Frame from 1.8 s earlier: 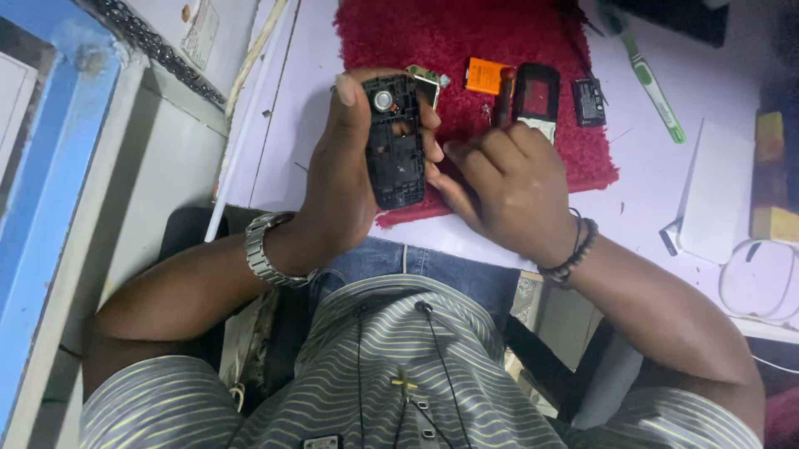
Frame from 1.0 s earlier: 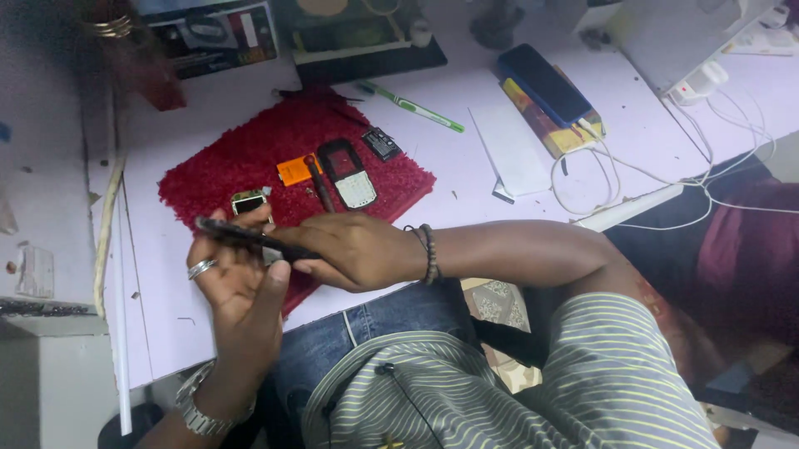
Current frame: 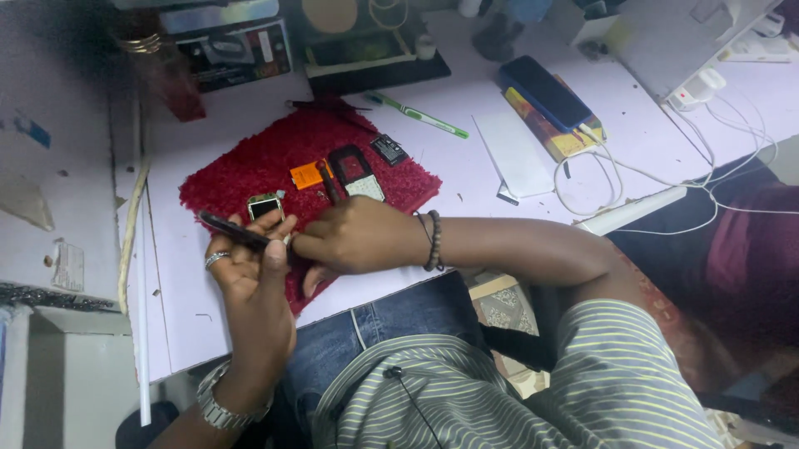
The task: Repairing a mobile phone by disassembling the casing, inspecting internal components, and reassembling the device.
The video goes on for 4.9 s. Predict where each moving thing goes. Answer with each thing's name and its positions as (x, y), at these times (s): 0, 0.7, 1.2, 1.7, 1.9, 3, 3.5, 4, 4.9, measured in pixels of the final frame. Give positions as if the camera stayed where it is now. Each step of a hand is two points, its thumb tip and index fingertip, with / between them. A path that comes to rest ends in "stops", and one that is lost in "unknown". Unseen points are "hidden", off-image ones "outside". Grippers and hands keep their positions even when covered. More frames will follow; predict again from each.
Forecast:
black phone rear housing: (243, 234) (180, 232) (206, 234) (222, 235) (210, 234) (205, 224) hidden hidden hidden
phone circuit board with screen: (266, 213) (266, 213) (267, 211) (268, 202) (270, 194) (246, 215) (246, 222) (236, 232) (284, 196)
left hand: (275, 245)/(241, 224) (210, 239)/(187, 219) (206, 254)/(213, 197) (180, 247)/(234, 198) (175, 251)/(217, 215) (213, 240)/(224, 206) (228, 240)/(229, 208) (242, 235)/(237, 219) (316, 243)/(298, 224)
right hand: (304, 295)/(319, 251) (264, 250)/(251, 175) (283, 235)/(262, 197) (294, 237)/(262, 178) (273, 214)/(266, 149) (241, 239)/(239, 181) (238, 257)/(238, 201) (243, 266)/(228, 214) (262, 161)/(242, 157)

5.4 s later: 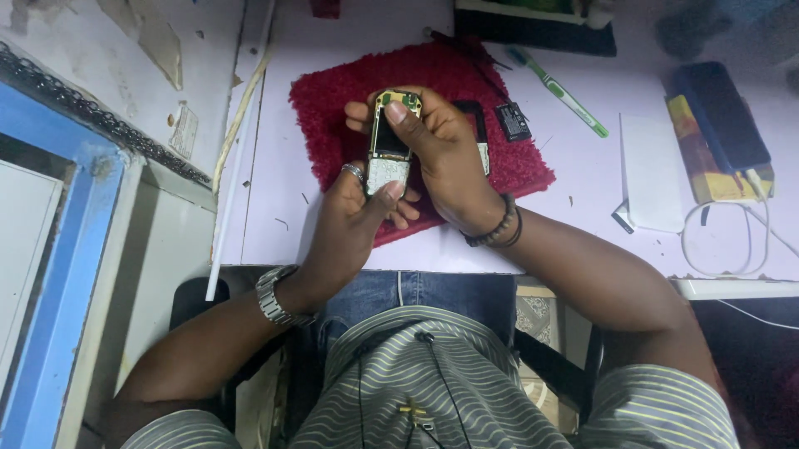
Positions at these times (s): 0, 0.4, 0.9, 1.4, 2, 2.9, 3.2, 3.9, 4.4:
phone circuit board with screen: (392, 145) (398, 138) (402, 140) (401, 146) (388, 165) (387, 168) (387, 168) (387, 170) (378, 155)
left hand: (399, 184)/(395, 178) (396, 184)/(394, 165) (374, 166)/(383, 162) (371, 175)/(382, 166) (394, 188)/(398, 166) (402, 189)/(395, 159) (404, 194)/(396, 154) (408, 186)/(394, 170) (388, 179)/(379, 149)
right hand: (393, 106)/(374, 94) (406, 101)/(387, 89) (415, 110)/(402, 89) (410, 106)/(395, 85) (387, 140)/(374, 116) (386, 143)/(374, 131) (388, 140)/(373, 130) (384, 139)/(372, 130) (368, 136)/(354, 92)

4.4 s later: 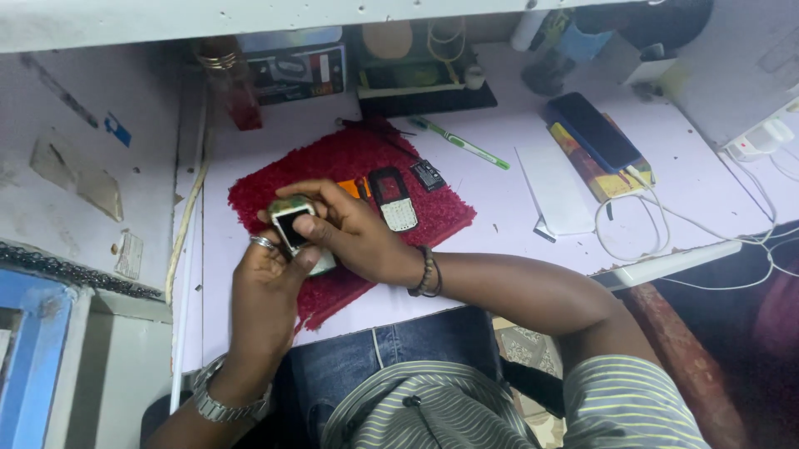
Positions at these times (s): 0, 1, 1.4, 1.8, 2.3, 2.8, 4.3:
phone circuit board with screen: (301, 233) (248, 223) (258, 218) (241, 232) (276, 243) (304, 253) (300, 243)
black phone front cover with keypad: (393, 198) (393, 198) (393, 198) (393, 198) (385, 196) (392, 190) (336, 225)
left hand: (317, 251)/(303, 227) (269, 237)/(252, 231) (261, 233)/(262, 220) (251, 245)/(252, 211) (277, 246)/(287, 229) (277, 248)/(304, 235) (283, 244)/(296, 219)
right hand: (284, 220)/(268, 188) (287, 246)/(274, 252) (291, 240)/(279, 244) (279, 256)/(285, 238) (364, 242)/(398, 215) (398, 223)/(412, 208) (361, 254)/(351, 229)

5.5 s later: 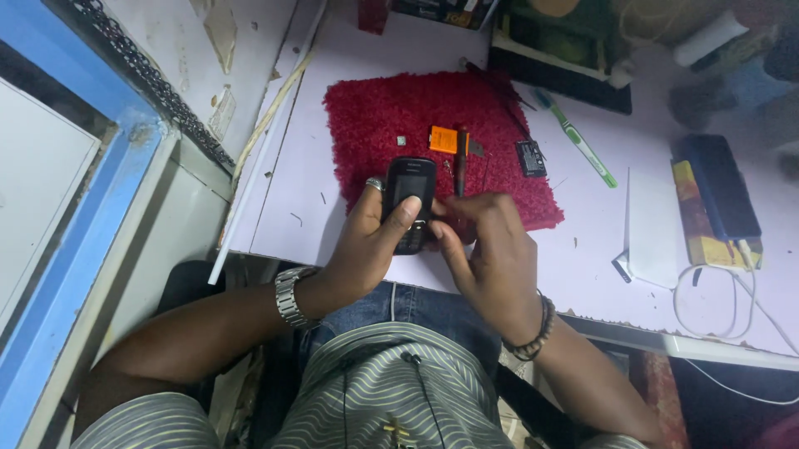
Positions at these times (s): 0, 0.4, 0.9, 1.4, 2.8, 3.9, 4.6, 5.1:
black phone rear housing: hidden (454, 231) (461, 243) (478, 224) (465, 212) (473, 217) (462, 217) (448, 235)
black phone front cover with keypad: (408, 205) (455, 239) (462, 252) (481, 240) (465, 225) (475, 229) (465, 224) (452, 227)
left hand: (412, 201)/(411, 205) (443, 246)/(441, 220) (438, 265)/(459, 218) (418, 239)/(440, 223) (440, 235)/(446, 191) (426, 241)/(443, 221) (428, 222)/(424, 179) (431, 232)/(428, 208)
right hand: (434, 228)/(446, 202) (434, 249)/(443, 213) (487, 248)/(475, 227) (514, 226)/(514, 216) (488, 220)/(499, 228) (503, 226)/(528, 208) (459, 241)/(468, 209) (447, 246)/(449, 221)

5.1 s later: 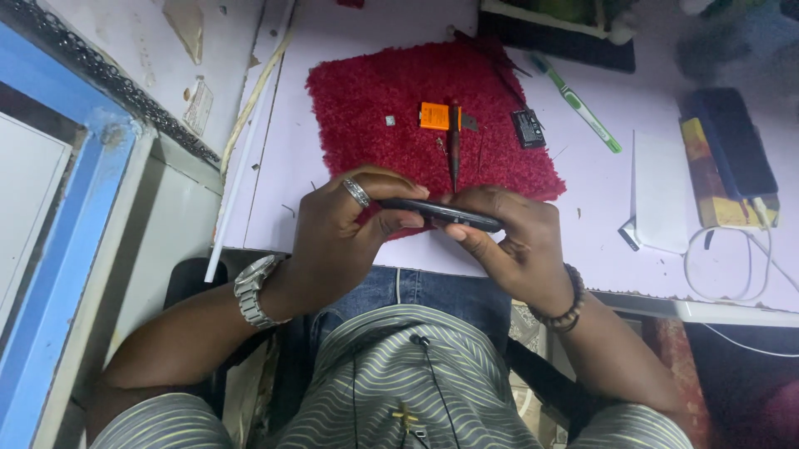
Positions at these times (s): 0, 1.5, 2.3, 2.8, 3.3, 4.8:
black phone rear housing: (442, 217) (445, 197) (439, 207) (428, 222) (383, 187) (433, 277)
black phone front cover with keypad: (442, 210) (446, 186) hidden hidden hidden hidden
left hand: (423, 216)/(418, 190) (428, 205)/(411, 182) (436, 226)/(442, 197) (438, 243)/(446, 177) (343, 150)/(384, 133) (447, 306)/(493, 277)
right hand: (441, 229)/(443, 202) (460, 205)/(468, 174) (454, 202)/(469, 162) (458, 186)/(449, 161) (466, 102)/(464, 97) (495, 125)/(485, 128)

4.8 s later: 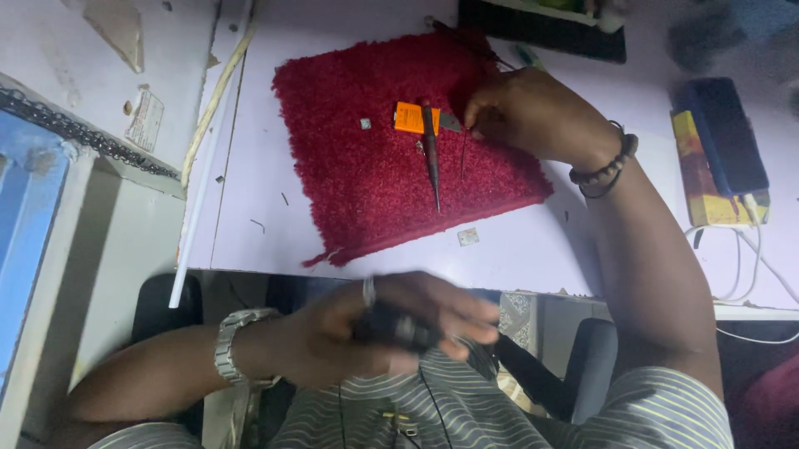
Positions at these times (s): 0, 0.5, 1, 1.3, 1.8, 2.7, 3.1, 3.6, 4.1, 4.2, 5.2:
black phone rear housing: (399, 327) (367, 213) (369, 217) (368, 218) (370, 222) (374, 226) (376, 221) (381, 224) (375, 211) (379, 213) (371, 215)
brown-handled screwdriver: (431, 152) (431, 152) (431, 152) (431, 152) (431, 152) (431, 152) (431, 152) (433, 169) (438, 137) stops
black screwdriver with white cap: (464, 40) (464, 40) (464, 40) (464, 40) (464, 40) (464, 40) (464, 40) (464, 40) (464, 40) (460, 37) (419, 155)
left hand: (415, 360)/(465, 324) (329, 169)/(402, 178) (336, 174)/(404, 180) (338, 176)/(402, 198) (342, 174)/(408, 220) (350, 174)/(411, 224) (348, 171)/(409, 190) (369, 183)/(387, 185) (379, 200)/(383, 164) (383, 207)/(386, 167) (378, 236)/(371, 180)
right hand: (476, 128)/(466, 130) (480, 126)/(470, 130) (437, 157)/(435, 157) (406, 189)/(404, 176) (408, 189)/(403, 183) (406, 187)/(397, 178) (426, 125)/(425, 121) (409, 153)/(419, 87) (443, 94)/(455, 73) (453, 81)/(456, 54) (433, 171)/(451, 126)

